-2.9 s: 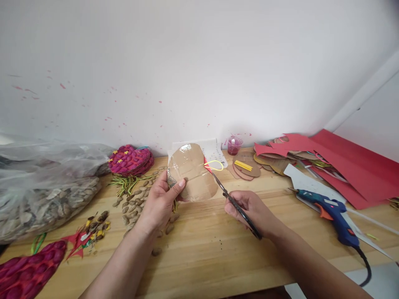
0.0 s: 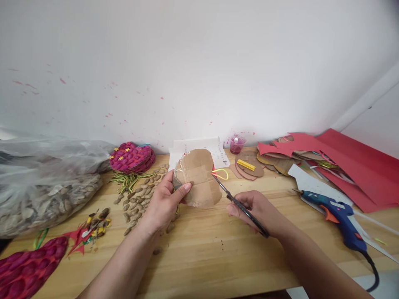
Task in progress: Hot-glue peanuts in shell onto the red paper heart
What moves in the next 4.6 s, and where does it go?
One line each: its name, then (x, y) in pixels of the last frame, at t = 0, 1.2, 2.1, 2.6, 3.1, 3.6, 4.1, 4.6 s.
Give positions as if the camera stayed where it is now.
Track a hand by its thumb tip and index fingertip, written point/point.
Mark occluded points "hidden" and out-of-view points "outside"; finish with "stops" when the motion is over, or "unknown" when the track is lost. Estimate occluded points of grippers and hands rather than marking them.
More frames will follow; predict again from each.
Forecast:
red paper heart with cardboard backing, yellow loop and tassel: (198, 177) (199, 178) (206, 188) (218, 190) (212, 192) (201, 185) (203, 199) (203, 203)
black scissors: (234, 199) (233, 199) (241, 186) (227, 205) (220, 220) (255, 222) (252, 234) (250, 236)
left hand: (193, 183)/(189, 165) (195, 182)/(190, 165) (197, 184)/(194, 174) (214, 210)/(224, 198) (212, 210)/(217, 210) (193, 189)/(191, 189) (201, 203)/(196, 201) (201, 206)/(196, 203)
right hand: (224, 213)/(239, 218) (224, 212)/(243, 214) (224, 202)/(232, 204) (214, 218)/(224, 217) (219, 228)/(224, 229) (256, 239)/(266, 246) (255, 261)/(272, 247) (252, 259)/(272, 248)

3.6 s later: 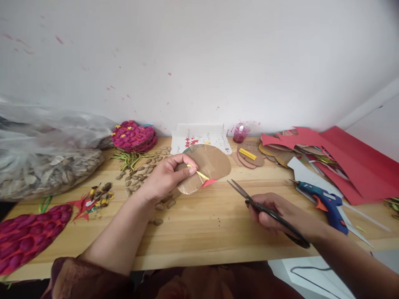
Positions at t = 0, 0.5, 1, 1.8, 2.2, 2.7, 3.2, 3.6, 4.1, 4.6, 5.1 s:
red paper heart with cardboard backing, yellow loop and tassel: (204, 166) (206, 180) (205, 183) (205, 184) (205, 184) (204, 181) (206, 182) stops
black scissors: (253, 203) (249, 214) (246, 215) (245, 215) (243, 213) (242, 212) (248, 212) (249, 211) (247, 212) (247, 210) (244, 210)
left hand: (197, 169)/(194, 170) (203, 183)/(198, 182) (204, 185)/(199, 183) (203, 185)/(198, 183) (204, 185)/(198, 185) (204, 182)/(198, 180) (204, 183)/(198, 180) stops
right hand: (254, 217)/(261, 224) (249, 236)/(266, 226) (247, 234)/(266, 226) (242, 236)/(264, 227) (239, 230)/(264, 224) (240, 226)/(261, 222) (245, 229)/(269, 223) (246, 230)/(270, 221) (244, 229)/(270, 222) (242, 228)/(270, 222) (240, 227)/(266, 221)

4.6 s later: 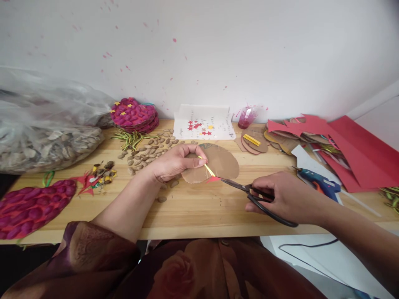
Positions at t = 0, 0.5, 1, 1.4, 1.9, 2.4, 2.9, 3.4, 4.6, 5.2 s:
red paper heart with cardboard backing, yellow loop and tassel: (211, 163) (210, 165) (211, 165) (211, 164) (210, 146) (216, 140) (210, 139) (206, 146) (202, 147) (204, 153)
black scissors: (249, 191) (247, 191) (246, 191) (243, 189) (253, 159) (260, 145) (256, 136) (242, 146) (237, 157) (237, 158)
left hand: (210, 163)/(203, 162) (211, 165)/(204, 163) (212, 167)/(205, 165) (211, 165)/(204, 162) (205, 148)/(197, 148) (212, 153)/(204, 131) (208, 148)/(202, 140) (206, 146)/(196, 135) (202, 143)/(193, 133) (205, 152)/(197, 138)
right hand: (244, 206)/(271, 202) (241, 206)/(267, 201) (240, 205)/(266, 202) (242, 201)/(258, 203) (239, 167)/(242, 177) (233, 153)/(239, 155) (235, 140)/(236, 138) (225, 156)/(232, 162) (226, 168)/(242, 171) (225, 171)/(241, 171)

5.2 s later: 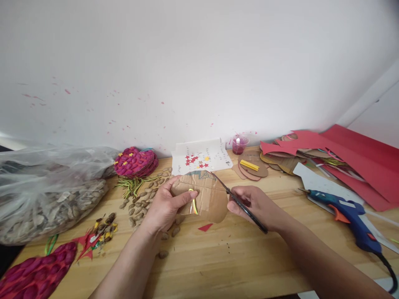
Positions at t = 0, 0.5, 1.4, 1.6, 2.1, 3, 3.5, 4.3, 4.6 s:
red paper heart with cardboard backing, yellow loop and tassel: (199, 195) (199, 192) (222, 209) (222, 208) (223, 216) (221, 221) (260, 228) (303, 248) (305, 253)
black scissors: (233, 196) (235, 186) (261, 168) stops
left hand: (199, 195)/(191, 179) (200, 194)/(194, 181) (193, 200)/(208, 189) (198, 199)/(207, 197) (206, 208)/(203, 202) (208, 217)/(199, 206) (208, 196)/(210, 184) (223, 193)/(221, 177) (230, 223)/(231, 203)
right hand: (224, 211)/(242, 208) (226, 195)/(243, 199) (260, 172)/(263, 168) (230, 208)/(237, 202) (243, 201)/(245, 202) (226, 236)/(230, 203) (267, 204)/(267, 200) (310, 215)/(308, 213) (312, 218)/(310, 217)

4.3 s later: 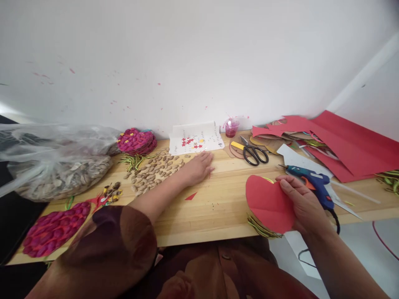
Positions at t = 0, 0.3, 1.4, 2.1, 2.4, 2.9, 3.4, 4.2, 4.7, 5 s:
red paper heart with cardboard backing, yellow loop and tassel: (271, 203) (272, 206) (271, 206) (269, 206) (269, 207) (269, 207) (269, 207) (268, 208) (268, 206) (285, 218)
left hand: (213, 167)/(212, 155) (216, 188)/(219, 175) (212, 189)/(219, 179) (199, 164)/(201, 167) (199, 166)/(202, 167) (198, 165)/(201, 168) (210, 177)/(210, 165) (233, 210)/(212, 173) (215, 218)/(221, 205) (171, 222)/(174, 222)

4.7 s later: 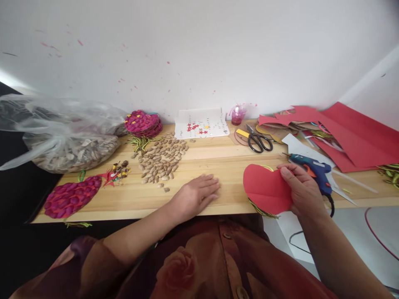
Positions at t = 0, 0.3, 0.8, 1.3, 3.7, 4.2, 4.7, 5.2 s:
red paper heart with cardboard backing, yellow loop and tassel: (268, 189) (284, 199) (247, 168) (244, 170) (219, 164) (221, 162) (220, 164) (220, 173)
left hand: (218, 196)/(223, 186) (177, 196)/(180, 196) (189, 176)/(192, 171) (225, 235)/(217, 181) unknown
right hand: (279, 166)/(280, 168) (282, 167)/(283, 167) (255, 152)/(253, 149) (252, 156)/(251, 154) (228, 145)/(230, 141) (261, 154)/(241, 149) (312, 172)/(323, 175) (290, 165)/(289, 168)

